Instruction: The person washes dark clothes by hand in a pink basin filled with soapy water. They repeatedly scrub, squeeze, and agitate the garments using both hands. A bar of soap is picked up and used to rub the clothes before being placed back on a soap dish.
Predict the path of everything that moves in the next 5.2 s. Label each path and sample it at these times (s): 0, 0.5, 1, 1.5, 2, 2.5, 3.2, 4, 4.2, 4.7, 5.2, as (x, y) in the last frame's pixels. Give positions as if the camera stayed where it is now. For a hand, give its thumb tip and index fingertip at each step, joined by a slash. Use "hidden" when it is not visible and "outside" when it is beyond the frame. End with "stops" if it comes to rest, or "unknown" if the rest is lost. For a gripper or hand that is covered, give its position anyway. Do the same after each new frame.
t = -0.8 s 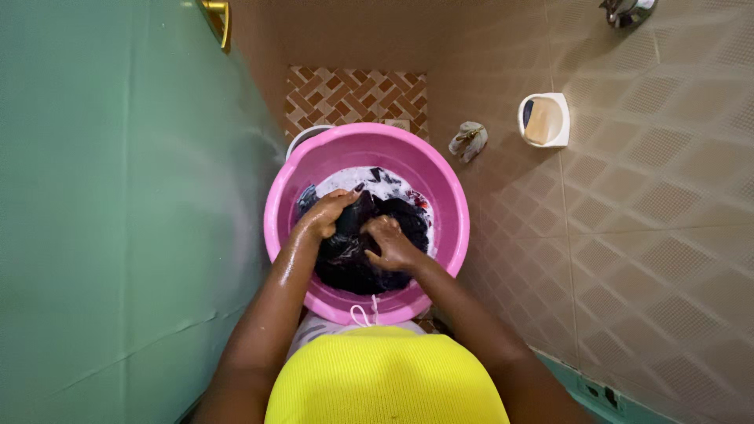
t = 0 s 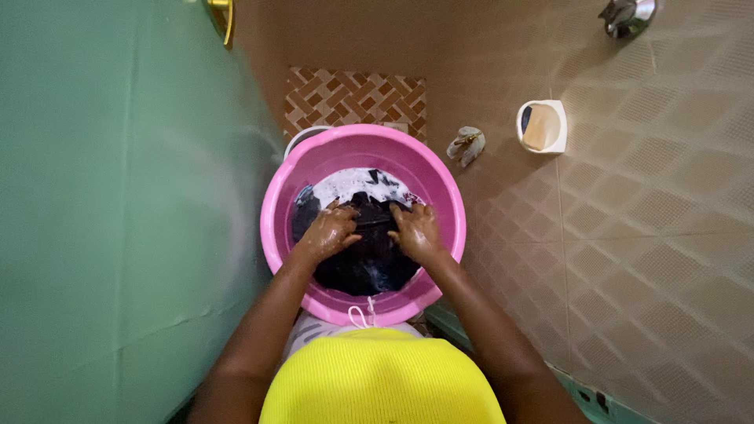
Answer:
black wet garment: (369, 247) (375, 238) (375, 238) (386, 236) (373, 243) (372, 241) (376, 239) (384, 242) (374, 242) (386, 234) (366, 248)
left hand: (358, 237)/(351, 229) (358, 215)/(351, 215) (365, 207)/(366, 211) (357, 201)/(361, 206) (357, 202)/(362, 207) (367, 214)/(362, 218) (361, 206)/(368, 210) (353, 201)/(359, 209) (354, 200)/(361, 210) (348, 199)/(354, 212) (356, 204)/(351, 207)
right hand: (388, 233)/(394, 208) (389, 213)/(392, 205) (362, 197)/(363, 185) (337, 223)/(334, 217) (357, 194)/(359, 193) (393, 181)/(388, 189) (357, 207)/(359, 208) (340, 214)/(343, 210) (351, 197)/(355, 195) (339, 227)/(347, 210) (370, 214)/(370, 211)

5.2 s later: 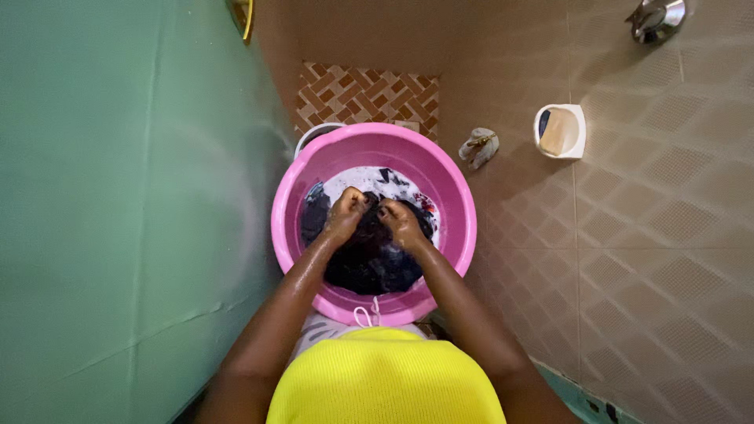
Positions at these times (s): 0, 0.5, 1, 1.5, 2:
black wet garment: (373, 247) (378, 243) (378, 240) (388, 230) (370, 249)
right hand: (379, 213)/(379, 211) (374, 205)/(372, 206) (356, 195)/(367, 200) (332, 223)/(338, 227) (381, 214)/(383, 216)

